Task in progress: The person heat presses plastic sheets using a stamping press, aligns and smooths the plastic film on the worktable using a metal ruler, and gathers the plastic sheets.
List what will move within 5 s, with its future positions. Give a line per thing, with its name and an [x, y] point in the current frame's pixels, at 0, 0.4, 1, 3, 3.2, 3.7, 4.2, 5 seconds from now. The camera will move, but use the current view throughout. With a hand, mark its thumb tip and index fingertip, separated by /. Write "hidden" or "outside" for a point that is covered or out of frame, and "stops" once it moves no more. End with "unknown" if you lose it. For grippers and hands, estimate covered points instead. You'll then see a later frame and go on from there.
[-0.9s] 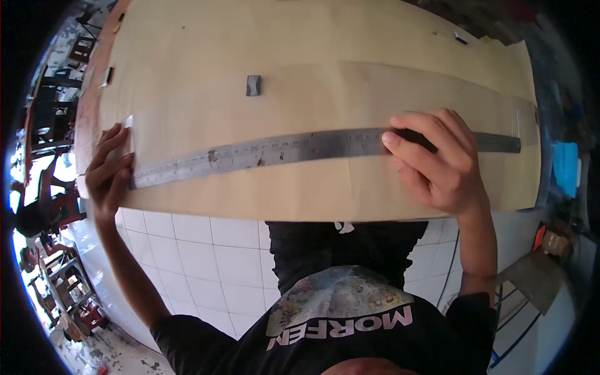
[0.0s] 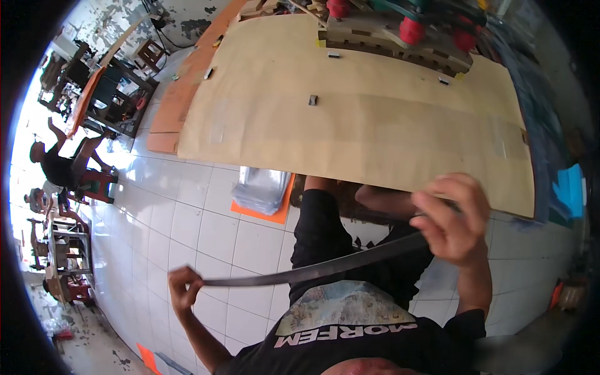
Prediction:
long metal ruler: [314, 272] [143, 184] [191, 69] [188, 77] stops
clear plastic sheet: hidden hidden hidden [548, 93] [556, 101] [512, 180] [586, 172] hidden
left hand: [204, 283]/[198, 283] [151, 272]/[155, 275] [172, 98]/[170, 105] unknown
right hand: [416, 223]/[416, 205] [498, 205]/[506, 192] [499, 224]/[505, 214] unknown

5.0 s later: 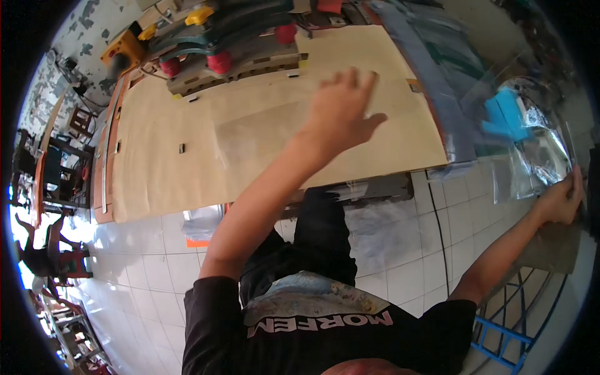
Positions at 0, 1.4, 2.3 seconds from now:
clear plastic sheet: [530, 141] [502, 133] [307, 167]
left hand: [376, 114]/[369, 79] [209, 164]/[200, 153] [226, 154]/[199, 136]
right hand: [575, 175]/[575, 167] [575, 126]/[573, 110] [253, 124]/[236, 134]

